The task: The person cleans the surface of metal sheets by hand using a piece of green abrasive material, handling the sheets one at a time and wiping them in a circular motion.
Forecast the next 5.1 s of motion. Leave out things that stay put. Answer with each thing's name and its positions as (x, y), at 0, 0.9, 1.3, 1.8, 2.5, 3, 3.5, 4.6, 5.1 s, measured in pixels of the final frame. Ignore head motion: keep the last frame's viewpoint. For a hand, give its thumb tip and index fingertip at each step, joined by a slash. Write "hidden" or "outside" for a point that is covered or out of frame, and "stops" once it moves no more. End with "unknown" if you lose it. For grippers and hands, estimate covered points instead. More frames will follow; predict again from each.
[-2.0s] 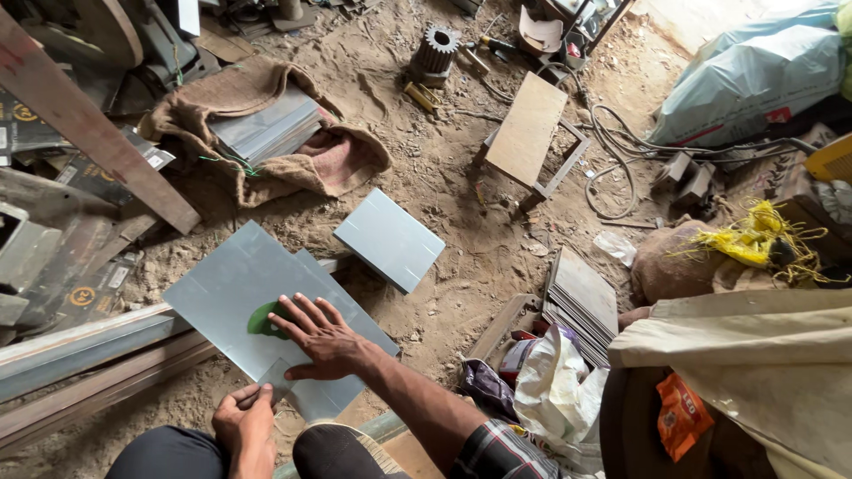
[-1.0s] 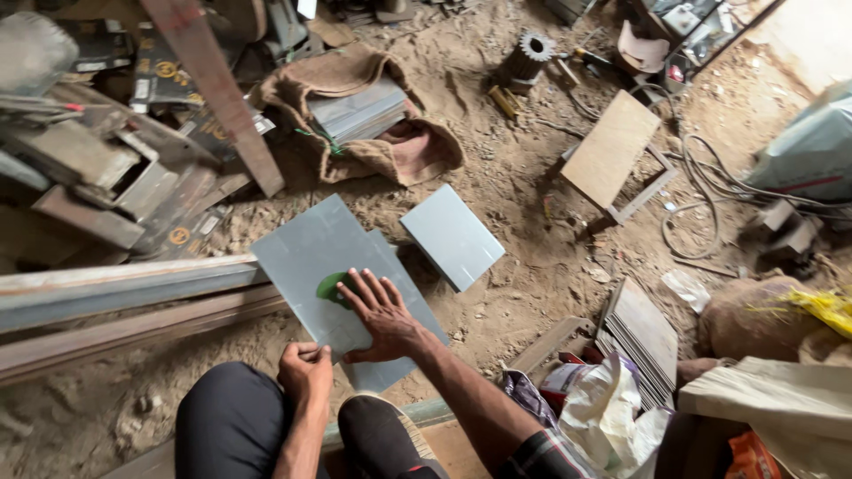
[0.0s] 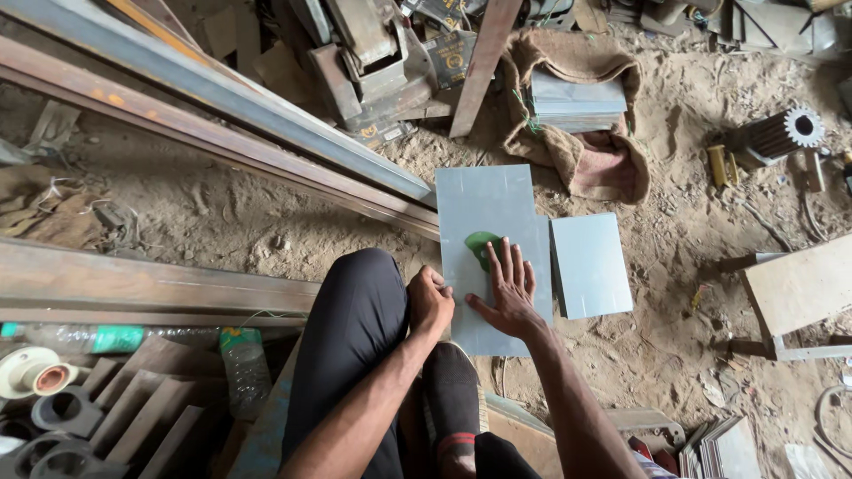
left hand: (450, 287)/(440, 283) (450, 288)/(440, 284) (444, 285)/(444, 284) (446, 287)/(445, 284) (456, 284)/(447, 286) (456, 284)/(447, 286) (452, 286)/(443, 284) (453, 289)/(443, 287) (436, 265)/(448, 281)
right hand: (470, 299)/(491, 245) (479, 303)/(492, 247) (490, 299)/(495, 247) (470, 305)/(496, 246) (465, 317)/(498, 245) (465, 316)/(498, 246) (475, 314)/(496, 246) (479, 301)/(496, 249) (481, 292)/(498, 240)

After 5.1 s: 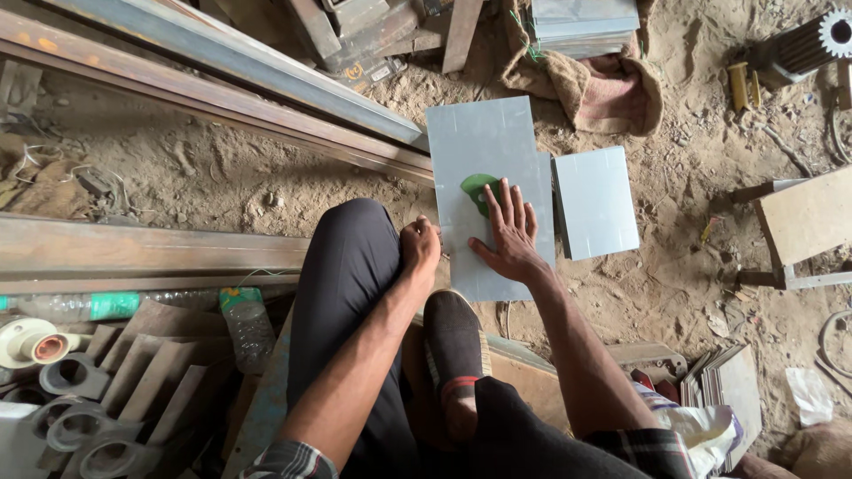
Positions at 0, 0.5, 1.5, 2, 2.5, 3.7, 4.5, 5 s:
green abrasive disc: (481, 192) (481, 192) (481, 192) (481, 192) (481, 192) (490, 213) (476, 240) (492, 239)
left hand: (424, 218)/(437, 234) (446, 235)/(437, 233) (447, 239)/(435, 237) (447, 239)/(437, 233) (447, 240)/(436, 234) (455, 245)/(442, 237) (457, 241)/(444, 237) (456, 237)/(438, 231)
right hand: (470, 243)/(487, 188) (471, 245)/(486, 189) (470, 247)/(488, 193) (471, 250)/(488, 193) (471, 250)/(488, 195) (484, 230)/(507, 195) (469, 244)/(479, 243) (479, 246)/(484, 237)

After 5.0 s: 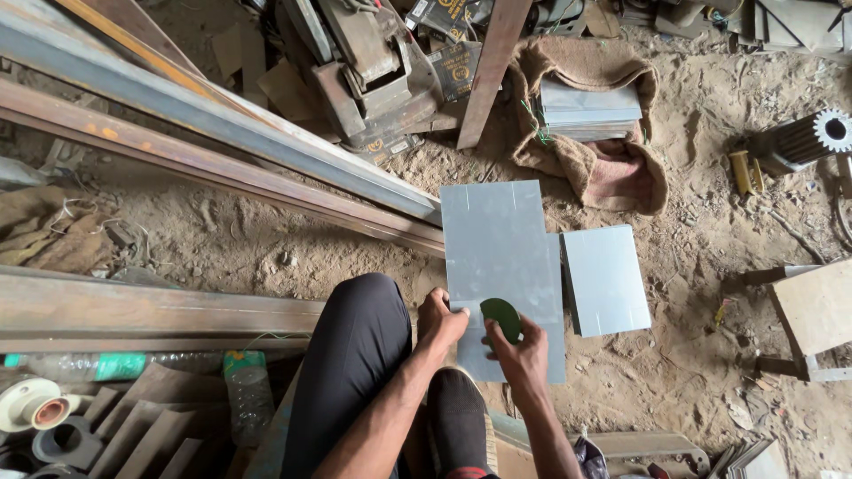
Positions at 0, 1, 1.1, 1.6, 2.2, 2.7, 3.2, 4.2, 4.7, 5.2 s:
green abrasive disc: (501, 319) (504, 312) (506, 308) (507, 315) (497, 321) (493, 318) (497, 317) (495, 318) (496, 314) (491, 302)
right hand: (488, 322)/(493, 312) (502, 307)/(506, 314) (505, 313)/(511, 323) (506, 320)/(505, 313) (491, 323)/(495, 326) (487, 314)/(499, 328) (488, 318)/(505, 322) (486, 315)/(495, 321) (490, 314)/(496, 321) (482, 301)/(491, 307)

